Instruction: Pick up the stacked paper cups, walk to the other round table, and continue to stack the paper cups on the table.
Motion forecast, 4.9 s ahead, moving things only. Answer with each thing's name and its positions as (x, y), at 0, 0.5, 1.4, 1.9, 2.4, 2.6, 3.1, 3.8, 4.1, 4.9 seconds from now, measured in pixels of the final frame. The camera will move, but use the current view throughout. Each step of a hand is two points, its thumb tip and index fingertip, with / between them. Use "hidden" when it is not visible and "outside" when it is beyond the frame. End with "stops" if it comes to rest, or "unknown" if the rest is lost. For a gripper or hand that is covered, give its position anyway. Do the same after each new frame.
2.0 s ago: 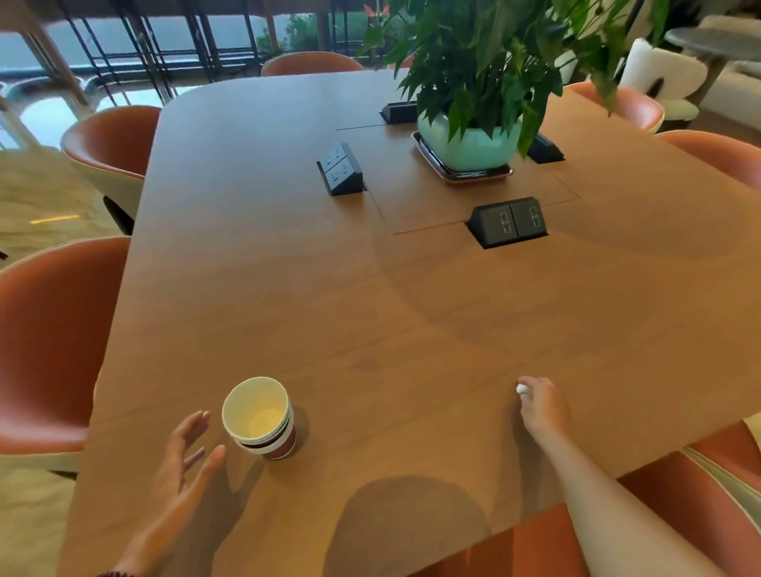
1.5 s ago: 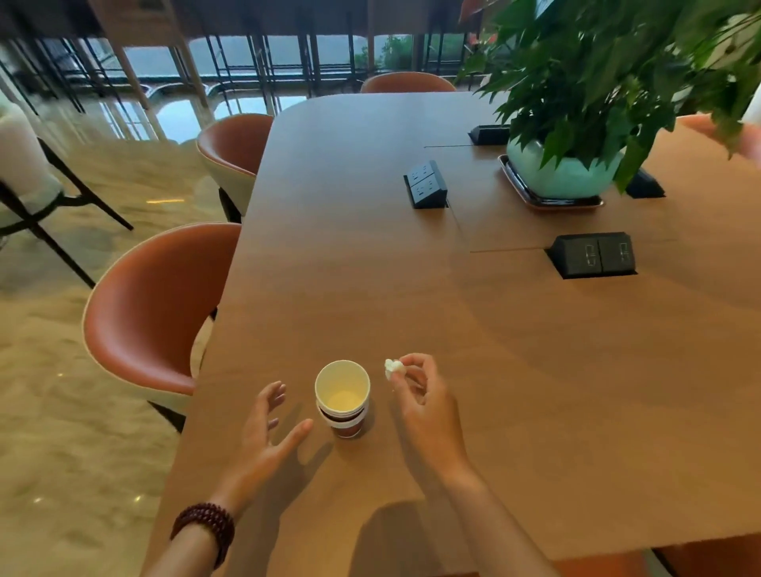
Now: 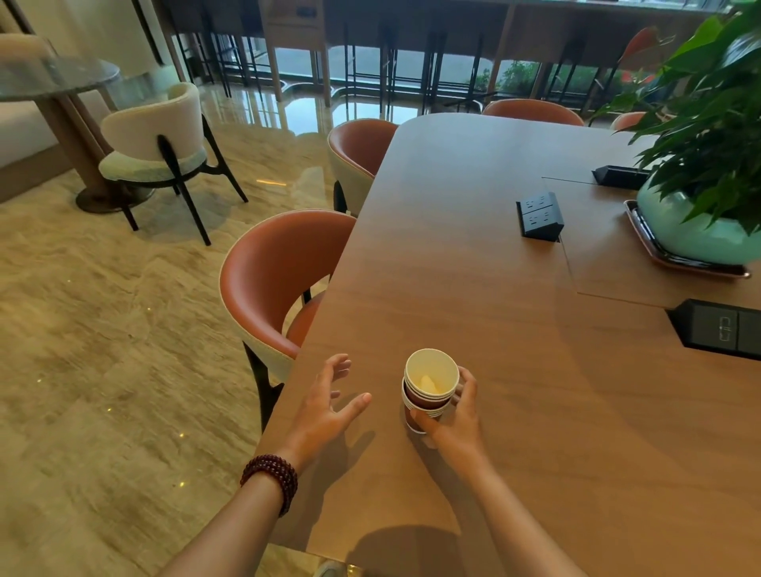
stack of red paper cups: (428, 391) (352, 367) outside outside outside outside hidden hidden hidden outside
crumpled white tissue: (429, 383) (347, 358) hidden hidden hidden hidden hidden hidden hidden hidden
left hand: (371, 391)/(352, 350) (297, 391)/(278, 356) outside outside outside unknown
right hand: (410, 411)/(448, 367) (335, 393)/(373, 334) outside outside outside outside unknown

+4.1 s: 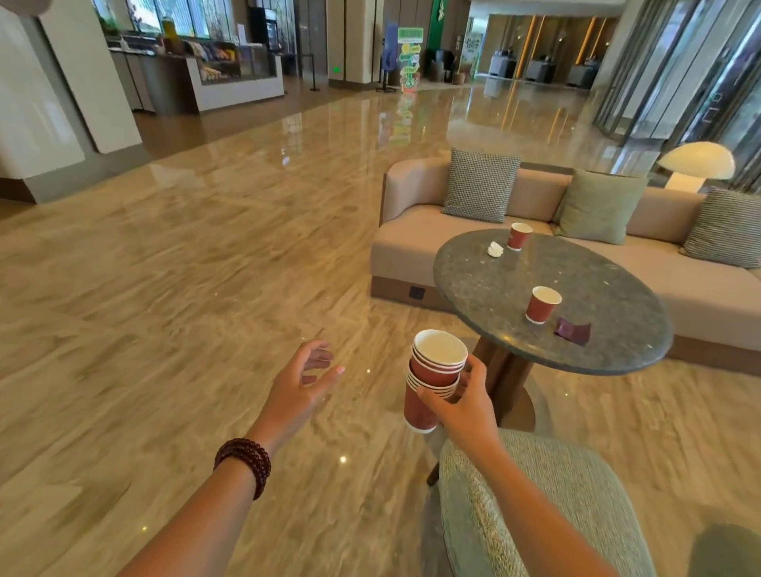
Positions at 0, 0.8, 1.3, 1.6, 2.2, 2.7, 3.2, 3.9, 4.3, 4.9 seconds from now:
stack of red paper cups: (432, 381) (443, 268) (480, 253) (498, 248) (515, 251) stops
crumpled white tissue: (495, 250) (495, 250) (495, 250) (495, 250) (495, 250) (494, 250) (519, 222) (515, 229) stops
red paper cup: (542, 305) (542, 305) (542, 305) (542, 305) (542, 305) (542, 305) (542, 305) (544, 302) (545, 307) (554, 279)
left hand: (344, 363)/(336, 342) (394, 238)/(393, 226) (445, 216)/(444, 211) (472, 218)/(472, 211) (492, 230)/(500, 223) (491, 246)/(506, 249) (519, 223)/(521, 222) (519, 233)/(531, 228) (523, 224)/(534, 219) (523, 218)/(530, 215)
right hand: (417, 390)/(458, 353) (430, 266)/(467, 258) (468, 250)/(500, 246) (484, 248)/(514, 242) (501, 250)/(531, 248) (497, 254)/(533, 244) (517, 255)/(543, 247) (530, 280)/(569, 291) (529, 288)/(567, 297) (543, 263)/(580, 268)

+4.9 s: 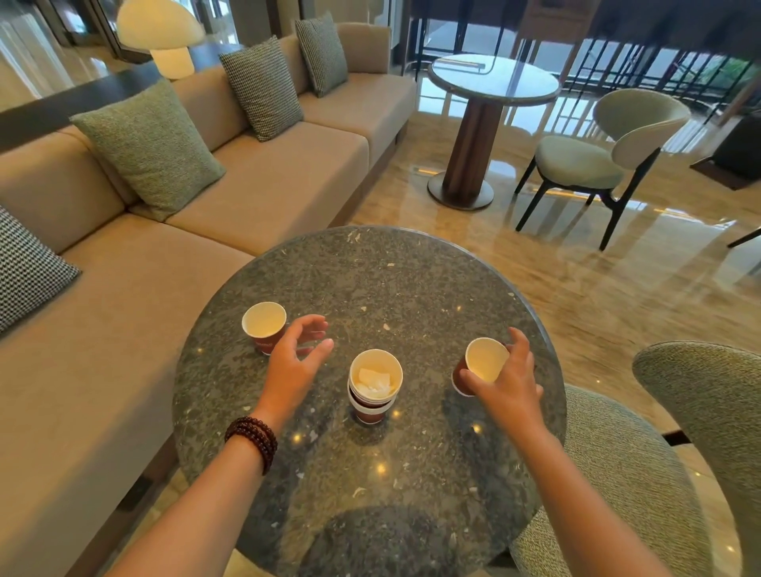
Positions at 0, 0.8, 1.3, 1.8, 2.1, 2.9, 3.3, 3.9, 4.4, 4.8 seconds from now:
red paper cup: (480, 365) (383, 346) (373, 371) (373, 373) (379, 376) (379, 376) (379, 376) (379, 376) (379, 376) hidden
red paper cup: (266, 326) (266, 326) (266, 326) (266, 326) (266, 326) (270, 327) (278, 318) (356, 310) (372, 352) (372, 369)
left hand: (330, 340)/(328, 321) (297, 352)/(292, 332) (282, 360)/(277, 340) (272, 357)/(265, 336) (264, 345)/(250, 322) (277, 334)/(246, 299) (285, 319)/(254, 287) (362, 323)/(331, 262) (384, 369)/(356, 310) (384, 387)/(353, 327)
right hand: (458, 369)/(507, 328) (356, 359)/(398, 283) (355, 384)/(386, 314) (349, 391)/(384, 323) (359, 351)/(400, 303) (427, 340)/(436, 327) (434, 345)/(443, 332) (454, 360)/(464, 342) (473, 370)/(482, 352) (491, 363)/(500, 348)

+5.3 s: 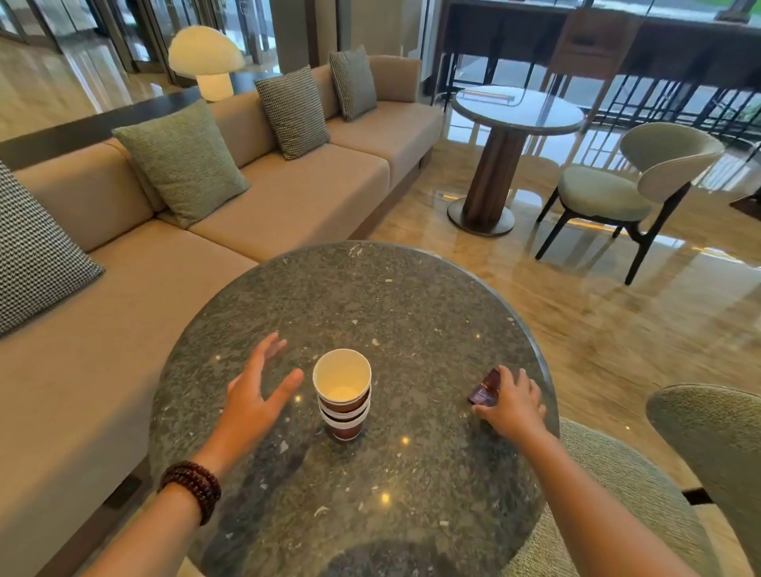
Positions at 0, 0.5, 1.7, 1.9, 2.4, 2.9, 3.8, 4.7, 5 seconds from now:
stack of red paper cups: (344, 404) (344, 404) (344, 404) (344, 404) (344, 404) (344, 404) (346, 401) (243, 378) (106, 444)
red paper cup: (342, 381) (342, 381) (342, 381) (342, 381) (342, 381) (342, 381) (344, 378) (227, 354) (57, 423)
dark purple packet: (486, 389) (483, 391) (371, 329) (342, 360) (341, 369) (326, 371) (337, 361) (214, 328) (42, 392)
left hand: (302, 371)/(282, 327) (300, 369)/(281, 333) (290, 350)/(277, 322) (285, 353)/(272, 325) (282, 360)/(275, 335) (283, 361)/(276, 338) (298, 408)/(290, 368) (168, 438)/(142, 397) outside
right hand: (470, 402)/(500, 365) (479, 402)/(497, 369) (378, 338)/(376, 317) (351, 369)/(342, 350) (341, 385)/(346, 350) (327, 405)/(361, 328) (336, 431)/(348, 378) (243, 419)/(245, 356) (98, 498)/(105, 415)

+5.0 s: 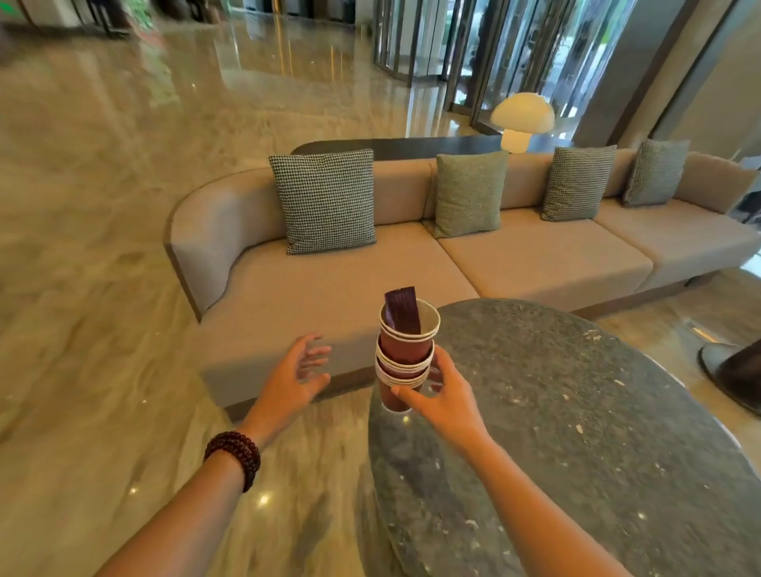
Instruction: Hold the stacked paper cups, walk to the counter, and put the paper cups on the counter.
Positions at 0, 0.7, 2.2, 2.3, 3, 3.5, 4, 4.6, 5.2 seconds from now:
stack of red paper cups: (404, 359) (132, 369) outside outside outside outside (29, 80) (55, 61) (105, 47)
red paper cup: (408, 332) (144, 331) outside outside outside (2, 88) (36, 74) (63, 56) (111, 44)
dark purple packet: (401, 309) (130, 307) outside outside outside outside (32, 64) (59, 48) (108, 37)
left hand: (330, 374)/(325, 338) outside outside outside outside outside outside (19, 65)/(17, 55) (68, 51)/(65, 43)
right hand: (394, 387)/(418, 343) (118, 401)/(159, 342) outside outside outside outside/(6, 97) (23, 89)/(41, 81) (49, 67)/(67, 63) (102, 54)/(112, 49)

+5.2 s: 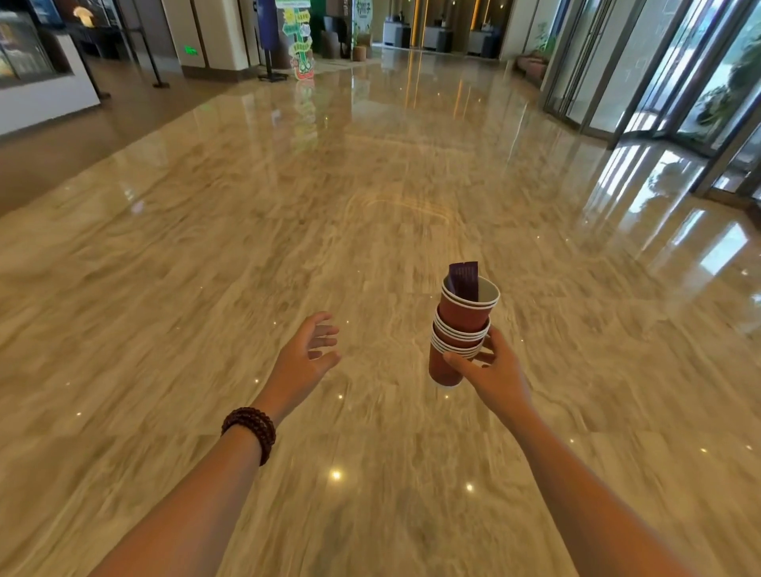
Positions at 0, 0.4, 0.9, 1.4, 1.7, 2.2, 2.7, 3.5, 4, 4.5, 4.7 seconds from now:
stack of red paper cups: (461, 331) (448, 245) (438, 181) (449, 144) (447, 134) (434, 118) (432, 111) (441, 95) (437, 90) stops
red paper cup: (468, 305) (455, 226) (443, 168) (453, 134) (450, 125) (438, 110) (435, 104) (443, 89) (439, 84) stops
dark purple packet: (463, 281) (453, 210) (443, 157) (452, 124) (449, 115) (438, 103) (435, 97) (442, 83) (438, 79) stops
left hand: (342, 347)/(336, 313) (367, 249)/(366, 227) (382, 182)/(382, 166) (406, 144)/(406, 130) (410, 135)/(409, 123) (402, 114)/(402, 106) (404, 110)/(404, 103) (420, 95)/(420, 88) (418, 88)/(418, 81) stops
right hand: (444, 354)/(467, 321) (435, 259)/(454, 241) (427, 190)/(443, 180) (440, 151)/(453, 143) (439, 139)/(452, 133) (428, 123)/(438, 117) (427, 115)/(437, 109) (437, 98)/(444, 94) (433, 92)/(440, 89) stops

